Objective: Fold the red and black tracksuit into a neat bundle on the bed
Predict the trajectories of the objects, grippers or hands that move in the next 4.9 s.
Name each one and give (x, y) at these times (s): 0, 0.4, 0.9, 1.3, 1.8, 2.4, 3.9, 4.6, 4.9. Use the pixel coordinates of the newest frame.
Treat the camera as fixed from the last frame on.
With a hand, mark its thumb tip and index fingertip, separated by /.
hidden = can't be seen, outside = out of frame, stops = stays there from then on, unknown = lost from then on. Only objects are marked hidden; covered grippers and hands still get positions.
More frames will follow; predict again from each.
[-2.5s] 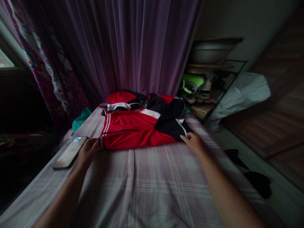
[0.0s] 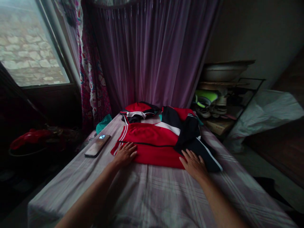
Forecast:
left hand: (135, 152)/(136, 146) (136, 153)/(136, 146) (135, 156)/(136, 147) (135, 154)/(136, 146) (131, 146)/(126, 137) (134, 134)/(132, 135) (162, 149)/(162, 144) (138, 152)/(137, 143) (132, 151)/(132, 142)
right hand: (181, 158)/(181, 151) (201, 136)/(199, 136) unknown

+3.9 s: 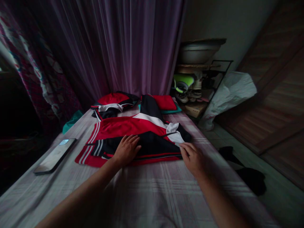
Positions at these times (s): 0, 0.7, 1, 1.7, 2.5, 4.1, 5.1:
red, black and white tracksuit jacket: (139, 141) (137, 140) (137, 141) (136, 140) (138, 148) (140, 152) (136, 156)
left hand: (140, 145)/(140, 139) (112, 153)/(112, 143) (104, 154)/(104, 143) (87, 161)/(102, 153) unknown
right hand: (181, 148)/(177, 145) (150, 149)/(150, 140) (158, 148)/(156, 144) (181, 155)/(171, 154) (168, 134)/(165, 136) (164, 131)/(169, 134) (134, 152)/(124, 153)

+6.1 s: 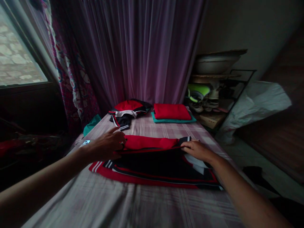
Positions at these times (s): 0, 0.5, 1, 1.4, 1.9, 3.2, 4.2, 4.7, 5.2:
red, black and white tracksuit jacket: (154, 160) (150, 159) (150, 159) (150, 160) (153, 160) (146, 137) (149, 140) (152, 148) (151, 156)
left hand: (120, 155)/(120, 151) (120, 135)/(122, 133) (120, 134)/(119, 134) (121, 133)/(120, 134) (128, 141)/(127, 137) (123, 109)/(121, 109) (107, 146)/(104, 142) (106, 149)/(105, 147) (122, 142)/(122, 141)
right hand: (182, 148)/(179, 150) (175, 141)/(179, 145) (161, 152)/(158, 148) (168, 167)/(167, 168) (161, 145)/(158, 143) (172, 149)/(169, 150) (190, 149)/(199, 146) (202, 158)/(200, 150) (183, 148)/(181, 149)

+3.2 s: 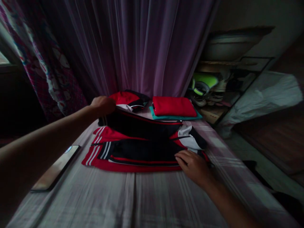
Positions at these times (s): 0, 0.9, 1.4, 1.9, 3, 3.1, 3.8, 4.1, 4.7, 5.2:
red, black and white tracksuit jacket: (145, 142) (149, 144) (152, 154) (152, 165) (146, 161) (148, 160) stops
left hand: (114, 104)/(112, 105) (95, 152)/(91, 147) (93, 158)/(92, 154) (114, 147)/(114, 146) (126, 169)/(128, 157) (126, 169)/(128, 157) (126, 171)/(128, 158) (126, 171)/(127, 157) (127, 173)/(128, 159) (106, 130)/(107, 129)
right hand: (177, 156)/(173, 156) (197, 154)/(207, 150) (212, 166)/(209, 155) (191, 156)/(188, 155) (184, 138)/(181, 134) (177, 129)/(179, 121) (172, 125)/(172, 118) (161, 128)/(159, 126) (151, 127)/(150, 123) (152, 122)/(150, 122)

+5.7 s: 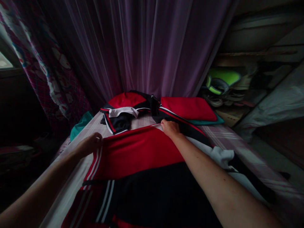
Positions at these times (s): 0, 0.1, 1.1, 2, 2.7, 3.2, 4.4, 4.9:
red, black and white tracksuit jacket: (157, 172) (157, 173) (159, 172) (165, 174) (166, 175) (167, 179) (173, 203) (163, 179)
left hand: (102, 142)/(101, 142) (103, 142)/(103, 139) (126, 150)/(125, 139) (160, 203)/(157, 179) (125, 202)/(125, 176) (110, 224)/(113, 186) (100, 207)/(111, 184) (132, 194)/(131, 173)
right hand: (162, 123)/(162, 124) (161, 125)/(161, 124) (192, 142)/(191, 134) (174, 183)/(172, 164) (218, 205)/(208, 181) outside/(215, 200) (197, 217)/(180, 190) (199, 194)/(194, 172)

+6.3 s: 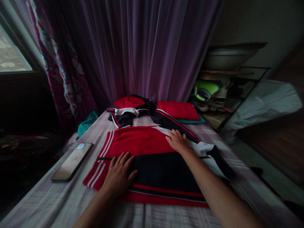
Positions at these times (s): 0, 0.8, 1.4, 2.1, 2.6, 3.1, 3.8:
red, black and white tracksuit jacket: (155, 160) (158, 161) (161, 161) (155, 161) (147, 155) (150, 155) (153, 156)
left hand: (136, 170)/(135, 157) (140, 151)/(139, 143) (122, 128)/(122, 127) (144, 151)/(145, 143) (155, 173)/(156, 159) stops
right hand: (167, 137)/(167, 132) (154, 152)/(154, 144) unknown

